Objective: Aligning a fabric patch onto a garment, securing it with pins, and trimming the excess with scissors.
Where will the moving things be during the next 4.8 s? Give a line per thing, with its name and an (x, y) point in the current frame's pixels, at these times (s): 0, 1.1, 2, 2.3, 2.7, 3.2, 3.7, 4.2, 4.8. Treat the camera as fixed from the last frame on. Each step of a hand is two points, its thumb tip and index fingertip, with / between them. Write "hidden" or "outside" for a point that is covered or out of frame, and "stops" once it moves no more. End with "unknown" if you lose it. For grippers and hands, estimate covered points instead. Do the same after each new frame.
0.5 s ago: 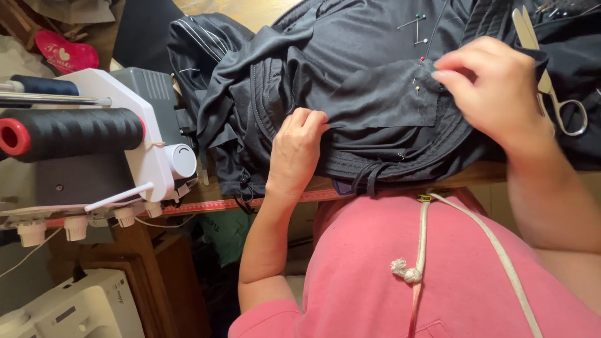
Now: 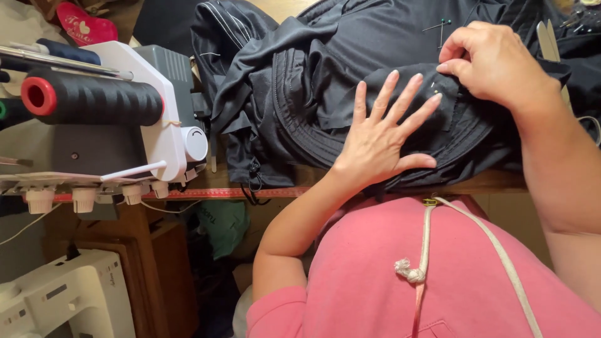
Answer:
long black fabric strip: (258, 52) (258, 52) (258, 52) (255, 65) (248, 63) (384, 20) (437, 55) (378, 78) (379, 77)
red-headed pin: (439, 69) (431, 24) stops
pale yellow-headed pin: (436, 93) (431, 103) (451, 38) (449, 33) stops
left hand: (435, 163)/(436, 99) (432, 162)/(435, 104) (412, 140)/(415, 88) (310, 52)/(292, 26) (295, 34)/(279, 24) (364, 19)/(366, 11) (324, 112)/(328, 81) (306, 110)/(316, 81) (309, 116)/(306, 96)
right hand: (441, 67)/(446, 59) (433, 96)/(437, 88) (453, 50)/(468, 40) (447, 79)/(459, 69) (444, 74)/(459, 55) (405, 87)/(400, 36) outside (438, 85)/(434, 54) (434, 77)/(438, 75)

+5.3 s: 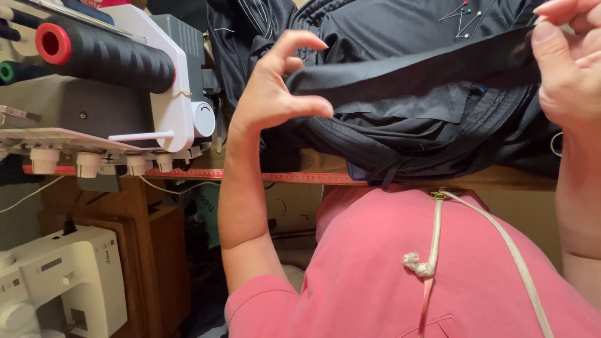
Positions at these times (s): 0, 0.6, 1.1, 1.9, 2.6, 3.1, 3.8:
long black fabric strip: (413, 75) (406, 94) (416, 89) (409, 86) (408, 86) (419, 89) (422, 87)
left hand: (331, 107)/(322, 56) (331, 77)/(313, 75) (336, 67)/(321, 72) (337, 71)/(326, 67) (337, 71)/(318, 58) (381, 66)/(372, 59) (397, 74)/(390, 55)
right hand: (541, 22)/(544, 11) (486, 73)/(503, 63) (501, 73)/(522, 66) (448, 123)/(456, 101) (472, 119)/(471, 113) (469, 75)/(482, 50) (466, 75)/(482, 50)

